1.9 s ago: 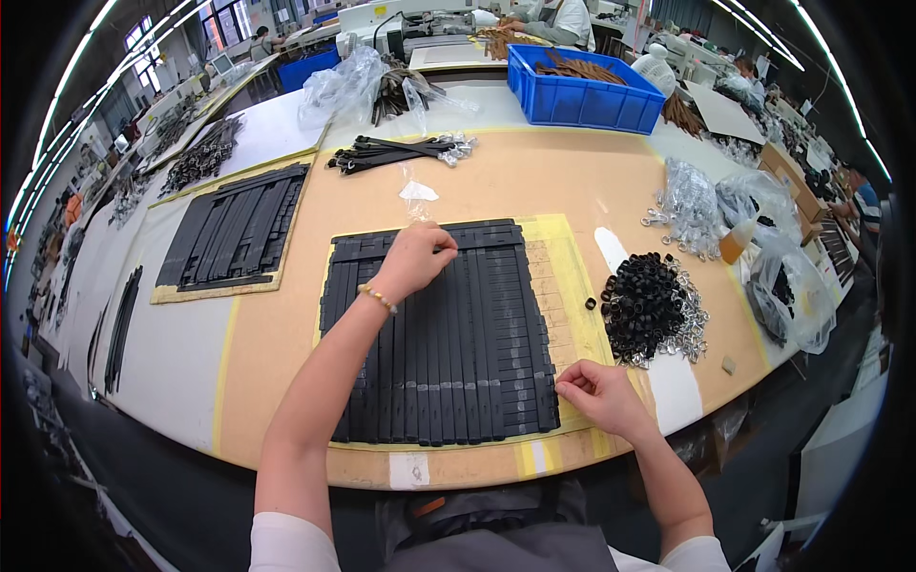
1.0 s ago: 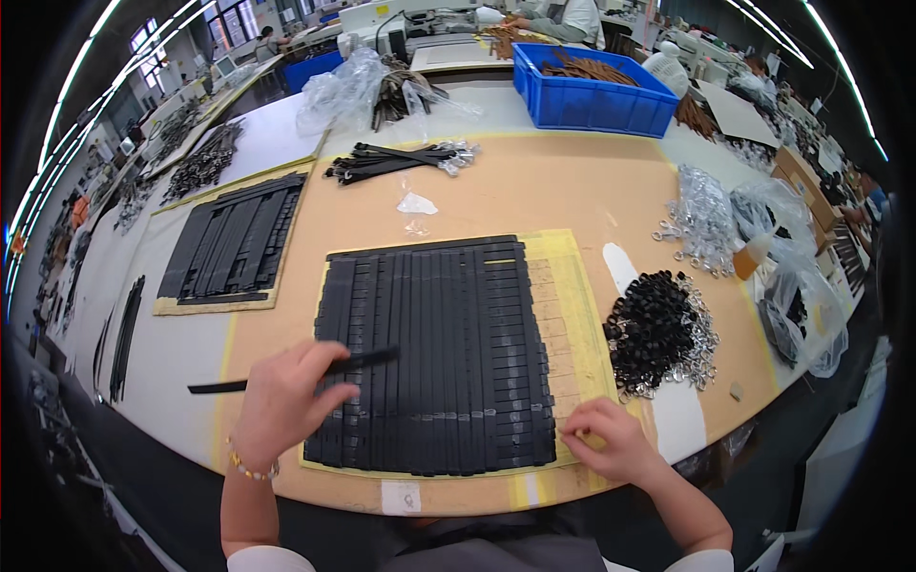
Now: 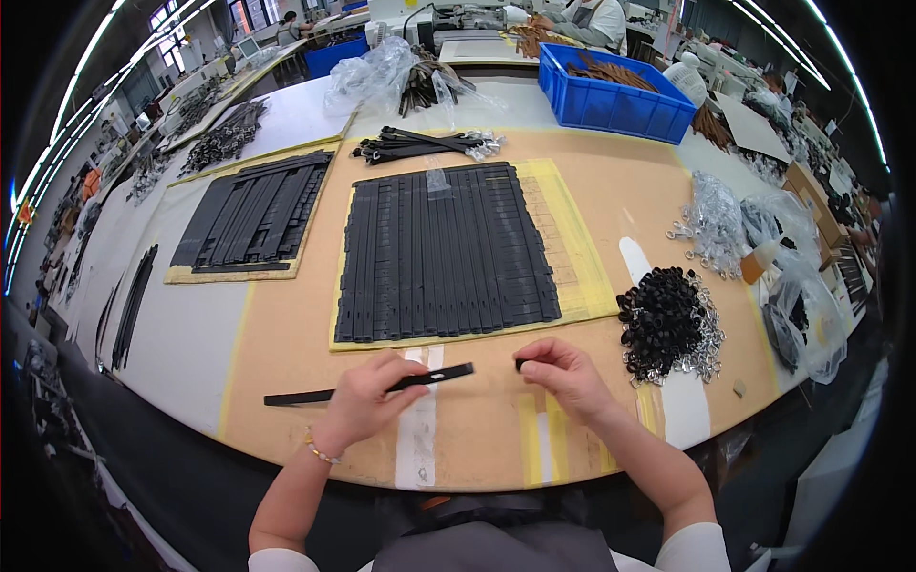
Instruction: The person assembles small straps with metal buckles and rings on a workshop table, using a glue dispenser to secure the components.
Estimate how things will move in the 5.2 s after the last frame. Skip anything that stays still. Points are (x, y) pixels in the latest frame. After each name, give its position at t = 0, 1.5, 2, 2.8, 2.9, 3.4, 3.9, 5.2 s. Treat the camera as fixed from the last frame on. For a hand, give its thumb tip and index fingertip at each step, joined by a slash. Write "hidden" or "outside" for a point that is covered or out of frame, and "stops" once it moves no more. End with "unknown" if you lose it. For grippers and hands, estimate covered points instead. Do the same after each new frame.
black leather strap: (372, 389) (439, 420) (441, 416) (443, 417) (435, 417) (429, 417) (432, 414) (553, 399)
pile of black loop rings: (660, 319) (659, 299) (658, 286) stops
pile of silver buckles: (700, 343) (700, 343) (680, 346) (653, 332) (673, 343) stops
left hand: (424, 390)/(420, 374) (501, 428)/(507, 407) (502, 429)/(505, 410) (504, 430)/(506, 415) (498, 430)/(499, 415) (483, 437)/(479, 424) (488, 429)/(479, 415) (611, 407)/(608, 392)
right hand: (526, 368)/(520, 356) (635, 321)/(649, 294) (677, 367)/(707, 334) (655, 355)/(671, 337) (696, 363)/(708, 350) (568, 456)/(552, 461) (606, 469)/(601, 475) (661, 384)/(667, 385)

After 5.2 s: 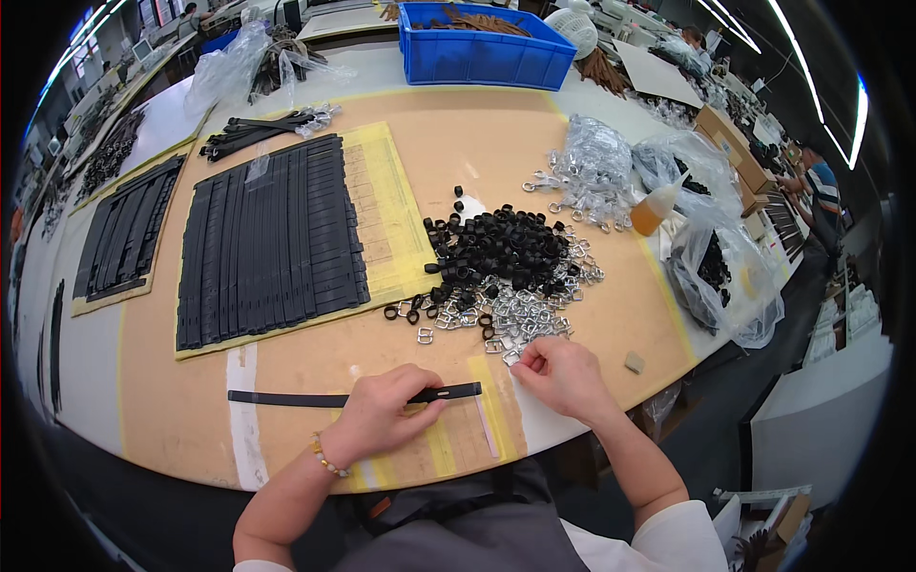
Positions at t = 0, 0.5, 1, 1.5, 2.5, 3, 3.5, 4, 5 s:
black leather strap: (355, 400) (365, 413) (359, 415) (364, 421) (356, 420) (347, 420) (347, 407) (367, 422) (365, 439)
silver metal buckle: (512, 356) (488, 400) (463, 388) (466, 394) (455, 396) (462, 400) (470, 405) (479, 409) hidden
left hand: (440, 403)/(434, 387) (463, 423)/(459, 400) (453, 411)/(445, 406) (462, 415)/(453, 405) (455, 414)/(447, 397) (448, 428)/(440, 409) (443, 422)/(436, 403) (460, 431)/(456, 411) (443, 441)/(436, 420)
right hand: (518, 368)/(529, 368) (468, 425)/(461, 404) (464, 397)/(456, 382) (470, 402)/(458, 393) (461, 406)/(454, 394) (450, 416)/(450, 402) (454, 405)/(452, 393) (481, 424)/(469, 399) (451, 427)/(457, 427)

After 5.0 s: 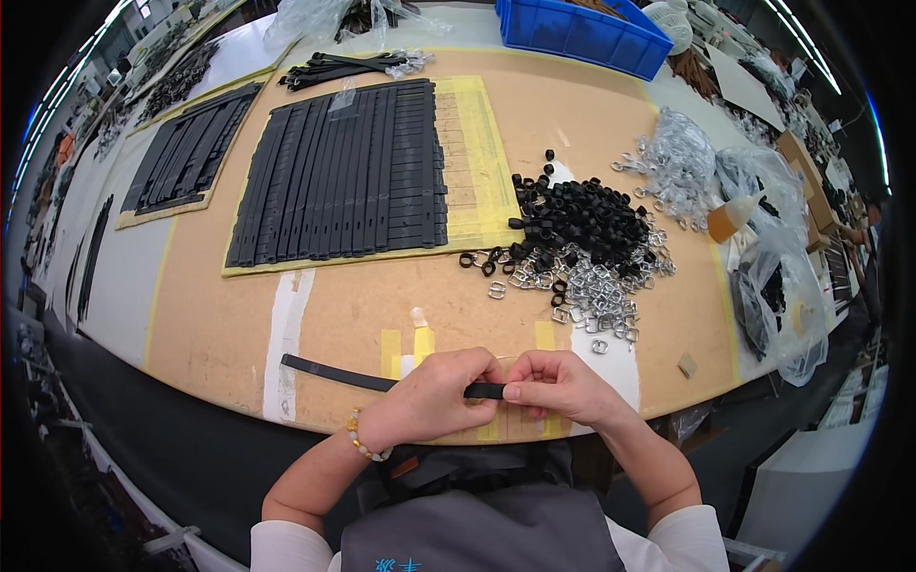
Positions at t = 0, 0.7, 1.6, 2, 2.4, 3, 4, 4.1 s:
yellow board stacked with black straps: (361, 170) (361, 170) (361, 170) (361, 170) (361, 170) (350, 193) (348, 228) (343, 227)
left hand: (493, 403)/(493, 379) (497, 401)/(501, 377) (477, 392)/(478, 375) (448, 381)/(443, 354) (238, 215)/(234, 233) (211, 249)/(227, 257) (234, 365)/(253, 343) (236, 365)/(254, 341)
right hand: (506, 390)/(510, 391) (502, 389)/(506, 391) (488, 344)/(498, 339) (502, 287)/(500, 277) (511, 160)/(530, 145) (504, 157)/(514, 173) (510, 121)/(483, 178) (514, 125)/(490, 187)

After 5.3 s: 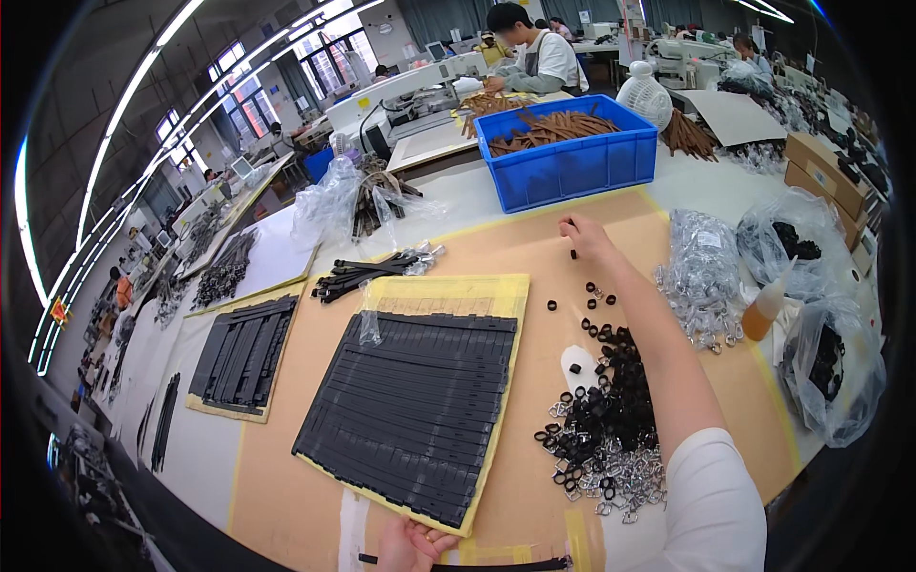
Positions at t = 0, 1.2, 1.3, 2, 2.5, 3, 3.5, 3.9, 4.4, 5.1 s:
yellow board stacked with black straps: (415, 398) (410, 374) (410, 374) (396, 390) (386, 413) (380, 417) (391, 461) (394, 414) (407, 389) (421, 389)
left hand: (409, 508)/(435, 502) (458, 468)/(482, 462) (462, 466)/(484, 464) (306, 439)/(307, 456) (284, 465)/(296, 484) (284, 448)/(297, 466) (284, 490)/(306, 503) (285, 443)/(311, 455) (304, 412)/(328, 432) (478, 473)/(472, 463)
right hand: (559, 227)/(559, 227) (553, 379)/(541, 368) (540, 369)/(530, 354) (507, 390)/(508, 365) (490, 401)/(498, 378) (472, 377)/(480, 394) (529, 410)/(502, 424) (528, 364)/(497, 388) (511, 354)/(506, 377) (556, 483)/(559, 470)

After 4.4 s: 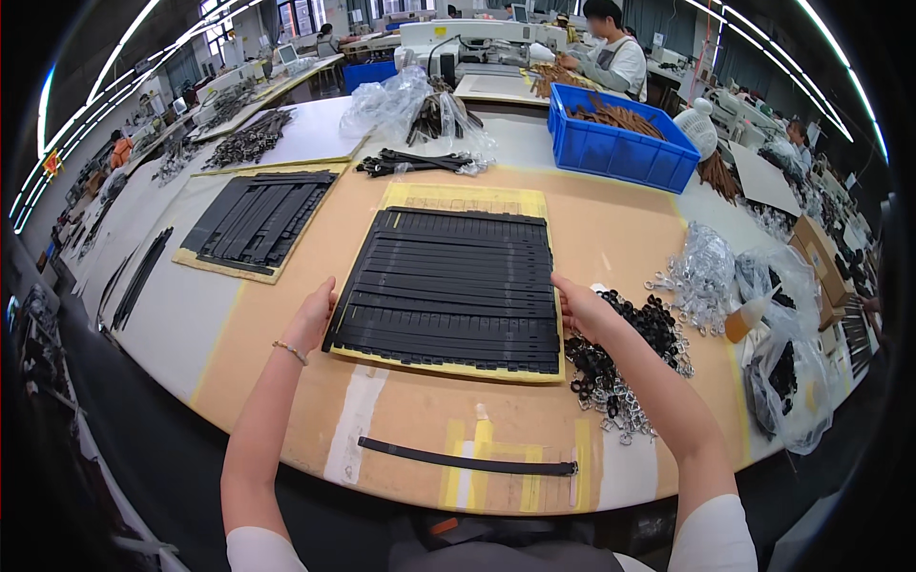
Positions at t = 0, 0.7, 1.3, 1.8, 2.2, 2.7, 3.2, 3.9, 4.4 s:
black leather strap: (441, 347) (441, 347) (449, 359) (465, 420) (471, 441) (472, 442) (468, 442) (463, 442) (461, 445)
small black loop ring: hidden (573, 386) (593, 404) (576, 422) (542, 443) hidden hidden hidden hidden
silver metal buckle: hidden hidden hidden hidden hidden (645, 439) (636, 444) (576, 456) (557, 466)
left hand: (331, 278)/(349, 304) (504, 370)/(503, 358) (501, 366)/(496, 352) (519, 430)/(526, 417) (535, 454)/(547, 428) (542, 454)/(548, 435) (538, 457)/(542, 440) (539, 463)/(541, 447) (539, 473)/(541, 458)
right hand: (556, 273)/(540, 295) (571, 395)/(577, 384) (599, 406)/(594, 395) (586, 423)/(584, 406) (556, 448)/(557, 422) (648, 449)/(654, 439) (638, 452)/(638, 446) (586, 457)/(577, 457) (569, 466)/(561, 465)

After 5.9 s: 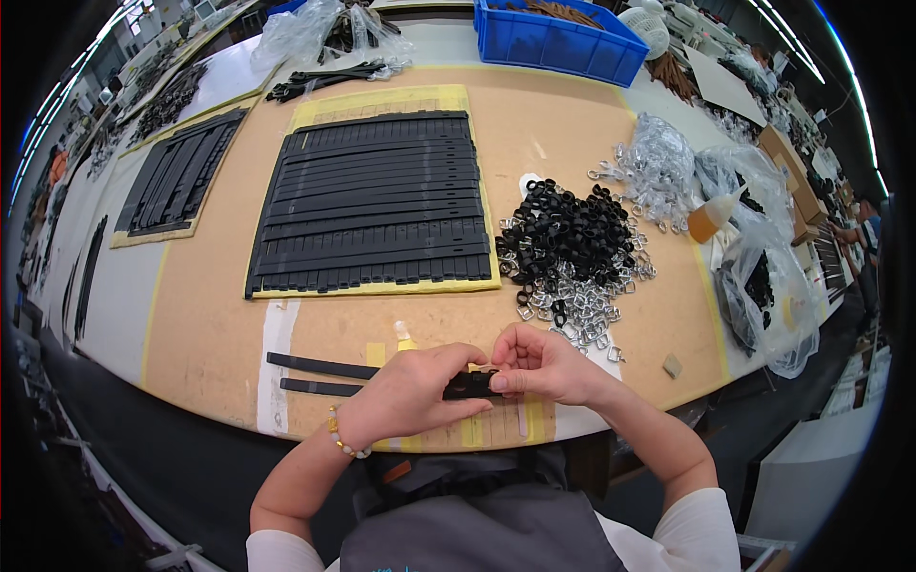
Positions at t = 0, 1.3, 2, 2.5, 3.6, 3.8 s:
black leather strap: (388, 376) (396, 388) (396, 386) (405, 370) (398, 373) (398, 373)
black leather strap: hidden hidden hidden (364, 266) (367, 275) (348, 295)
silver metal buckle: (490, 372) hidden (522, 381) hidden (514, 368) (514, 368)
left hand: (481, 395)/(479, 369) (483, 407)/(479, 380) (482, 404)/(483, 378) (478, 395)/(487, 364) (398, 266)/(425, 242) (393, 295)/(417, 279)
right hand: (491, 384)/(494, 365) (496, 388)/(489, 392) (493, 388)/(493, 391) (483, 378)/(485, 389) (484, 263)/(488, 274) (523, 295)/(530, 289)

